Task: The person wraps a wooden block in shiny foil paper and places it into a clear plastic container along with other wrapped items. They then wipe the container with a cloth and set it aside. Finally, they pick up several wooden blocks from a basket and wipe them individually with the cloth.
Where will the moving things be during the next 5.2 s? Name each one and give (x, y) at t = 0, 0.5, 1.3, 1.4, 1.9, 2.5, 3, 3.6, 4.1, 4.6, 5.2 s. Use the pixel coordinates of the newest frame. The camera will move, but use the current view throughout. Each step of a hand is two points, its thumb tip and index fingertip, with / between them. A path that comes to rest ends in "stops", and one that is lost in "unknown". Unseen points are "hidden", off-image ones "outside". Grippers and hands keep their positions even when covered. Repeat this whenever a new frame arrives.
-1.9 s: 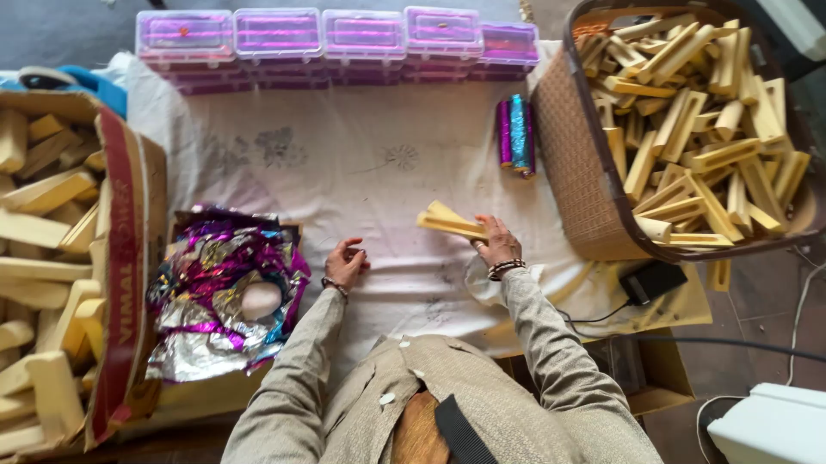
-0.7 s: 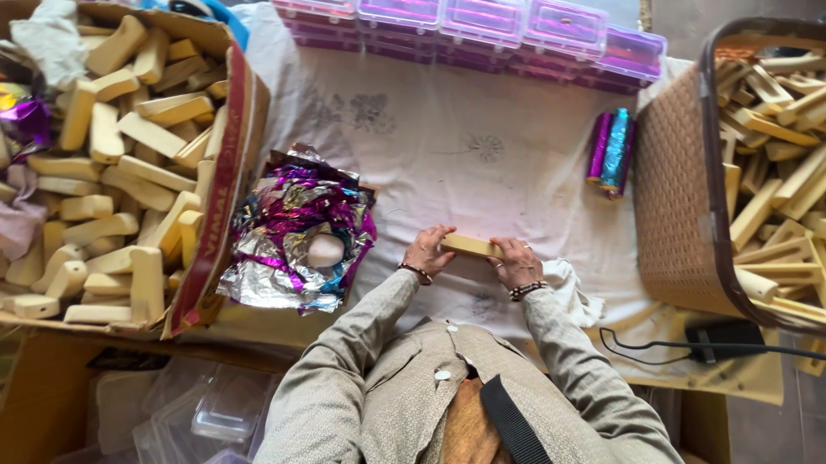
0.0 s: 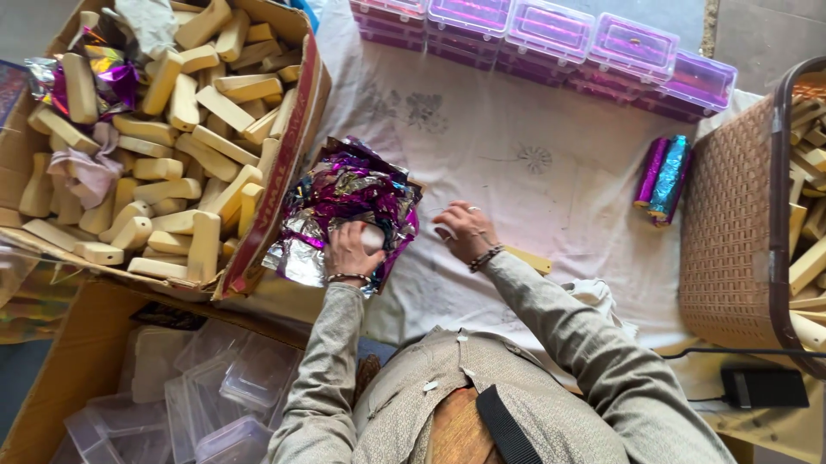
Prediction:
smooth pale pink stone: (370, 237) (367, 235) (343, 223) (342, 222) (344, 220) (344, 220) (345, 215) (362, 227) stops
blue and silver foil sheet: hidden hidden (365, 250) (363, 250) (369, 241) (379, 233) (405, 233) (483, 198) (528, 216) (503, 246) (466, 225)
left hand: (383, 254)/(360, 224) (380, 250)/(358, 219) (348, 234)/(335, 209) (348, 234)/(334, 209) (349, 231)/(335, 208) (349, 230)/(335, 207) (356, 221)/(334, 207) (375, 239)/(352, 213) (380, 209)/(372, 199) (493, 255)/(480, 230) (457, 245)/(453, 237)
right hand: (436, 230)/(436, 221) (373, 233)/(369, 214) (370, 235)/(378, 228) (370, 237)/(374, 224) (384, 252)/(386, 247) (393, 256)/(394, 252) (440, 227)/(430, 224) (526, 217)/(515, 217) (563, 246)/(556, 242) (505, 294)/(507, 279) (546, 264)/(555, 248)

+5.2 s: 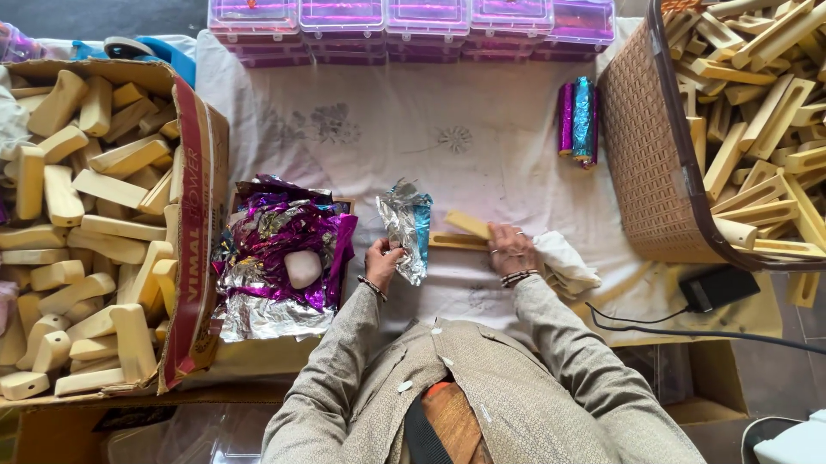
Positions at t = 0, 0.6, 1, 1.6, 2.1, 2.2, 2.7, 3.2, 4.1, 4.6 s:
pair of grooved wooden blocks: (467, 232) (451, 239) (504, 216) (533, 213) stops
blue and silver foil sheet: (407, 228) (387, 223) (406, 228) (427, 235) (432, 225) (436, 226) (442, 231) (430, 224) stops
left hand: (403, 250)/(398, 243) (386, 248)/(381, 237) (404, 250)/(396, 236) (421, 257)/(415, 250) (426, 258)/(412, 250) (427, 256)/(414, 249) (431, 250)/(438, 245) (453, 222)/(459, 196) (414, 246)/(405, 215) (438, 279)/(435, 247)
right hand: (489, 242)/(492, 224) (470, 245)/(465, 228) (513, 232)/(515, 215) (457, 262)/(455, 241) (430, 257)/(430, 239) (431, 263)/(425, 244) (443, 272)/(438, 240) stops

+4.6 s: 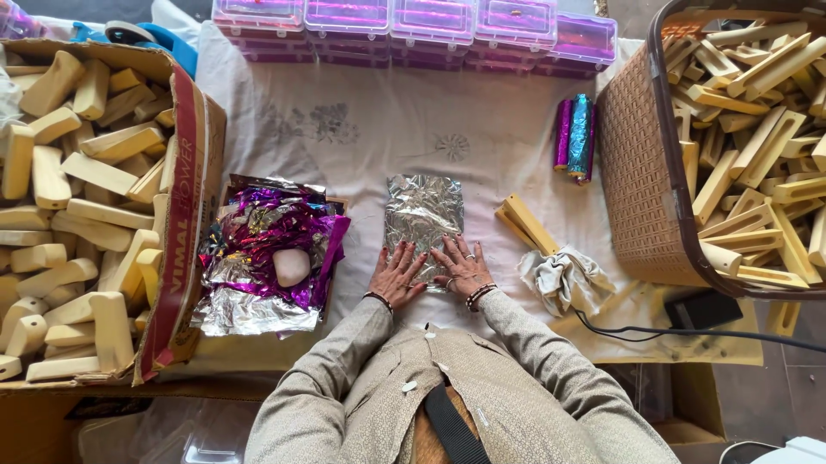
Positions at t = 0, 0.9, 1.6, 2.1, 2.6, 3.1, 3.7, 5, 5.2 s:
pair of grooved wooden blocks: (527, 226) (513, 222) (532, 226) (434, 247) (429, 261) (429, 259) (437, 260) hidden hidden
blue and silver foil sheet: (423, 226) (437, 228) (436, 226) (438, 220) (434, 220) (434, 223) (438, 216) (431, 232) (429, 232)
left hand: (428, 285)/(427, 252) (435, 280)/(437, 253) (435, 278)/(438, 251) (434, 282)/(409, 232) (420, 262)/(410, 231) (416, 271)/(422, 246) (424, 269)/(429, 256) (432, 280)/(431, 261) (419, 272)/(426, 258)
right hand: (432, 280)/(432, 247) (521, 243)/(529, 222) (512, 231)/(526, 216) (454, 263)/(454, 242) (445, 272)/(433, 252) (455, 274)/(441, 250) (449, 270)/(439, 248) (455, 258)/(453, 255) (466, 250)/(465, 247)

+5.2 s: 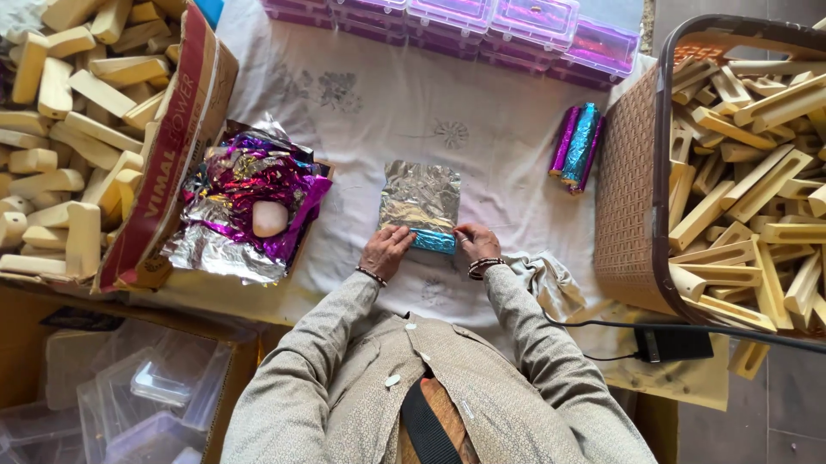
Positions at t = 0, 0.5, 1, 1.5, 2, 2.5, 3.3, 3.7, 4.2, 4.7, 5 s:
left hand: (404, 245)/(413, 232) (406, 242)/(413, 231) (401, 225)/(406, 217) (395, 214)/(389, 197) (397, 233)/(395, 211) (399, 219)/(395, 207) (402, 226)/(402, 206) (401, 216)/(399, 208) (406, 218)/(408, 209) (402, 217)/(401, 202) (401, 211)/(401, 202)
right hand: (455, 233)/(455, 230) (440, 252)/(432, 231) (446, 234)/(437, 224) (444, 229)/(439, 222) (447, 232)/(448, 218) (446, 222)/(447, 212) (444, 229)/(443, 212) (447, 217)/(445, 211) (444, 226)/(445, 213) (447, 216)/(443, 205) (448, 210)/(445, 202)

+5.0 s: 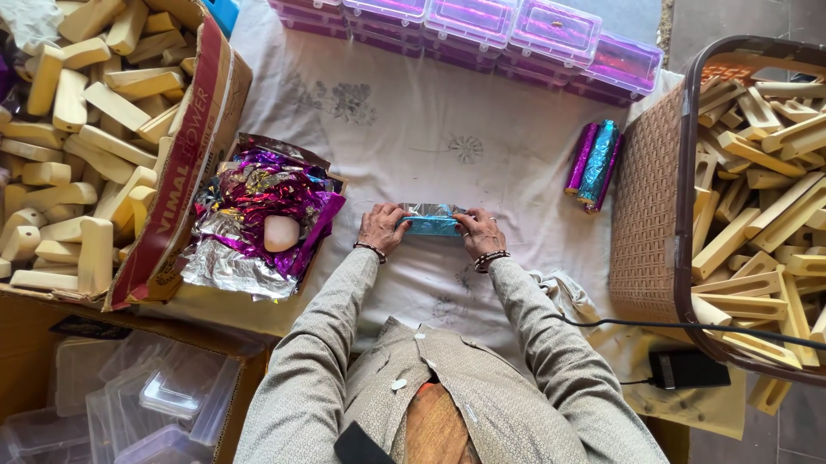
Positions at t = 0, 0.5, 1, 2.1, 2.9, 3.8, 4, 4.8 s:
right hand: (456, 226)/(454, 217) (458, 231)/(456, 219) (456, 233)/(454, 220) (456, 236)/(454, 218) (455, 238)/(458, 223) (466, 238)/(454, 230) (462, 249)/(454, 231) (463, 231)/(460, 222)

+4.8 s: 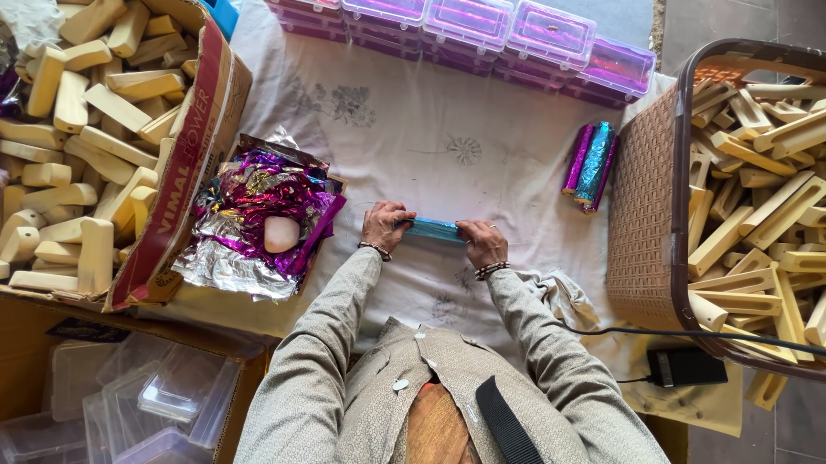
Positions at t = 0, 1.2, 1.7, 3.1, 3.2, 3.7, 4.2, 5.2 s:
blue and silver foil sheet: (435, 229) (561, 196) (560, 210) (558, 199) stops
left hand: (411, 226)/(414, 216) (400, 249)/(397, 224) (402, 248)/(400, 223) (395, 238)/(396, 218) (395, 237)/(397, 218) (395, 239)/(397, 219) (397, 243)/(399, 221) (404, 255)/(402, 228)
right hand: (461, 232)/(458, 223) (564, 227)/(586, 219) (565, 242)/(587, 231) (467, 315)/(474, 299) (474, 323)/(480, 312) (550, 399)/(558, 399) (597, 401)/(611, 400) (588, 390)/(600, 397)

